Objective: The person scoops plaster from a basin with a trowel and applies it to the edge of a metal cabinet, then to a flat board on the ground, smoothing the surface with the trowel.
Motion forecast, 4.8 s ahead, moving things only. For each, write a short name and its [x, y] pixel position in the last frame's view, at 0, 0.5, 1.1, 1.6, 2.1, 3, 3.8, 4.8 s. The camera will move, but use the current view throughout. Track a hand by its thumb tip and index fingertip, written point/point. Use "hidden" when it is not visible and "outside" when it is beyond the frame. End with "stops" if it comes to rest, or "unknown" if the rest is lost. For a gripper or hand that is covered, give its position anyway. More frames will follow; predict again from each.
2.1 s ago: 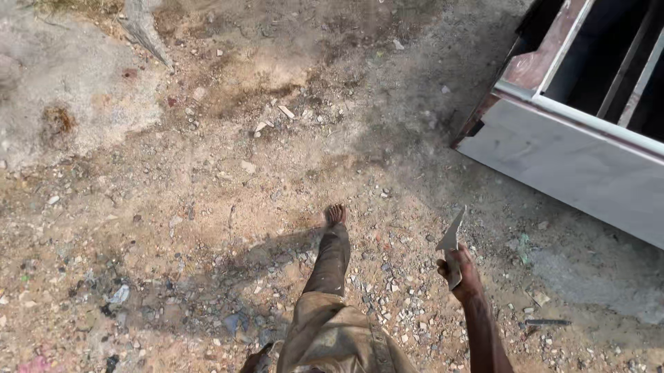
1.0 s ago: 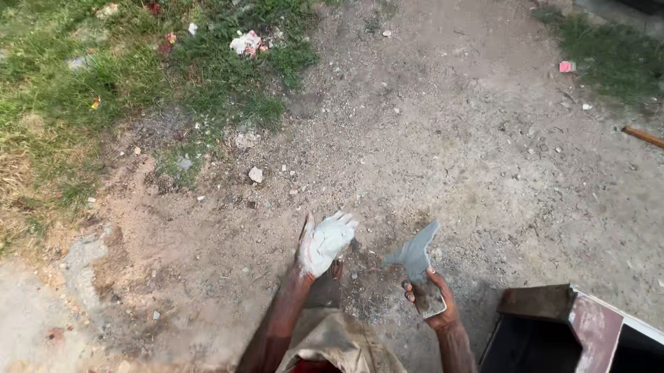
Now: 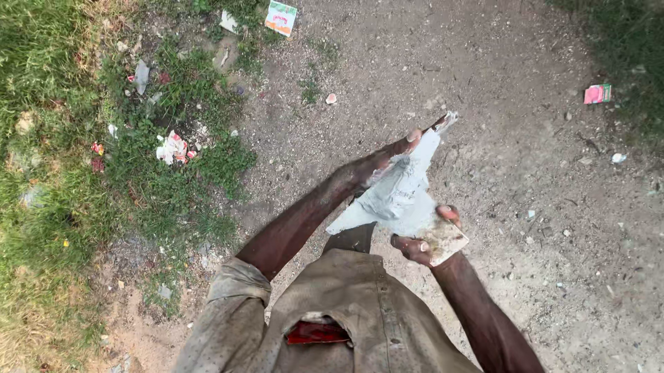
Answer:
T-shaped flat plaster trowel: [407, 207] outside outside outside outside outside outside outside
left hand: [396, 144]/[423, 148] outside outside outside outside outside outside outside
right hand: [447, 214]/[398, 202] outside outside outside outside outside outside outside

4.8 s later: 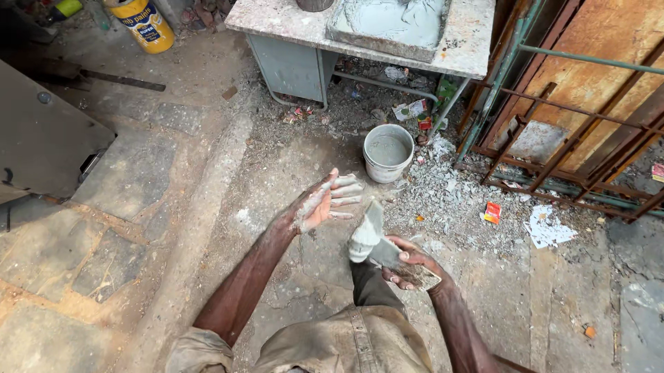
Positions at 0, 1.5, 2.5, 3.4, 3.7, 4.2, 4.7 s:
T-shaped flat plaster trowel: [384, 252] outside outside outside outside [417, 20] [401, 2]
left hand: [331, 173]/[353, 181] [319, 44]/[326, 57] [312, 28]/[321, 47] [299, 32]/[310, 44] [300, 26]/[309, 38] [309, 34]/[318, 45] [298, 35]/[309, 45]
right hand: [401, 258]/[378, 240] outside outside/[428, 5] outside outside [413, 12]/[420, 26] outside/[399, 3]

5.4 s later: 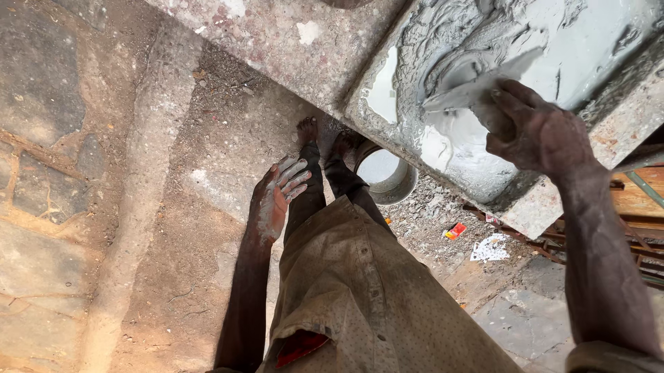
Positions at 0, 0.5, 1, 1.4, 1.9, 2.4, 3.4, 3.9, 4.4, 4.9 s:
T-shaped flat plaster trowel: [488, 95] [407, 83] [400, 77] [435, 98] [521, 109] [548, 132] [586, 73] [485, 90] [507, 81] [532, 86]
left hand: [270, 176]/[287, 158] [273, 191]/[290, 174] [284, 209]/[283, 184] [279, 204]/[286, 180] [288, 197]/[298, 172] [286, 172]/[304, 161] [320, 157]/[333, 149] [334, 172]/[344, 157] [329, 172]/[338, 157] [327, 166]/[342, 153]
right hand: [488, 142]/[490, 94] [429, 116]/[410, 79] [423, 114]/[402, 87] [493, 86]/[479, 83] [539, 134]/[517, 107] [579, 133]/[545, 125] [618, 64]/[582, 57] [485, 135]/[497, 91] [494, 123]/[516, 71] [518, 120]/[529, 91]

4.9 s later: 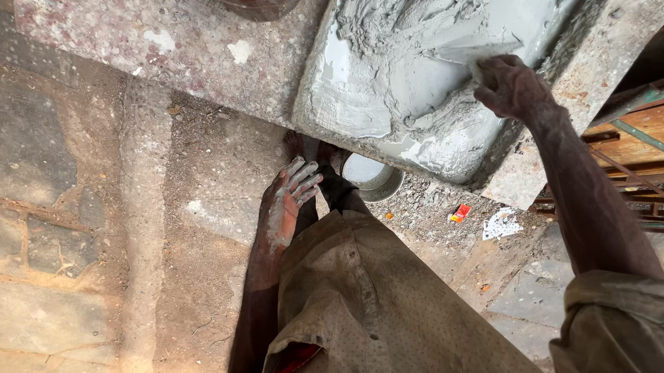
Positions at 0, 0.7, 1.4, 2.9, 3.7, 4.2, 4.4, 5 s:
T-shaped flat plaster trowel: [477, 57] [442, 117] [492, 51] [465, 32] [471, 58] [493, 124] [476, 142] [458, 131]
left hand: [281, 179]/[297, 162] [250, 154]/[270, 138] [288, 153]/[302, 133] [318, 154]/[336, 146] [346, 150]/[365, 137] [386, 106]/[406, 111] [430, 74]/[474, 93] [347, 41]/[428, 36]
right hand: [471, 94]/[476, 63] [460, 104]/[441, 113] [492, 74]/[492, 44] [459, 85]/[475, 42] [464, 99]/[478, 57] [490, 160]/[504, 116] [470, 181]/[494, 123] [454, 175]/[461, 130]

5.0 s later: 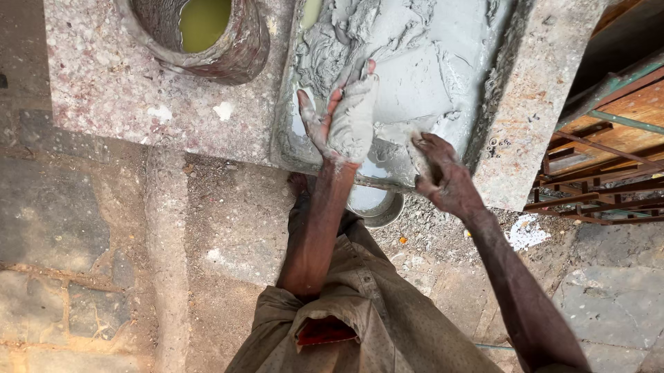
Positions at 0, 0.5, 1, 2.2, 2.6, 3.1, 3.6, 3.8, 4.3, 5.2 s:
T-shaped flat plaster trowel: [413, 145] [419, 119] [424, 140] [482, 136] [407, 145] [409, 82] [448, 136] [475, 160] [391, 182] [449, 175]
left hand: [292, 89]/[346, 74] [279, 167]/[318, 159] [273, 172]/[311, 157] [372, 98]/[414, 94] [338, 85]/[383, 66] [282, 133]/[318, 118] [314, 128]/[347, 121] [340, 104]/[381, 106] [335, 106]/[393, 91] [366, 84]/[417, 107]
right hand: [419, 184]/[416, 144] [426, 157]/[419, 120] [431, 168]/[422, 130] [473, 189]/[469, 139] [411, 189]/[413, 142] [418, 125]/[420, 86] [454, 175]/[458, 135] [491, 200]/[469, 155] [399, 225]/[408, 176] [468, 201]/[455, 173]

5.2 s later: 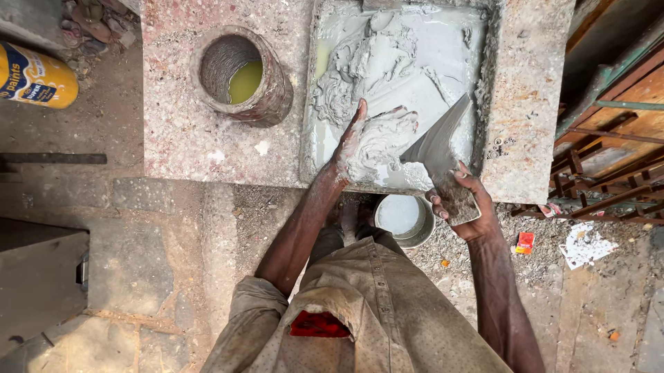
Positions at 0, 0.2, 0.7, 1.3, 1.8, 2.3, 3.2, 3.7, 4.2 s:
T-shaped flat plaster trowel: [441, 161] [441, 166] [435, 212] [427, 268] outside outside outside outside outside
left hand: [359, 100]/[404, 112] [388, 100]/[420, 113] [445, 127]/[471, 100] [435, 156]/[499, 139] [537, 288]/[542, 319] outside outside outside outside
right hand: [458, 177]/[448, 159] [453, 178]/[436, 168] [470, 217]/[434, 209] [452, 297]/[422, 278] outside outside outside outside outside

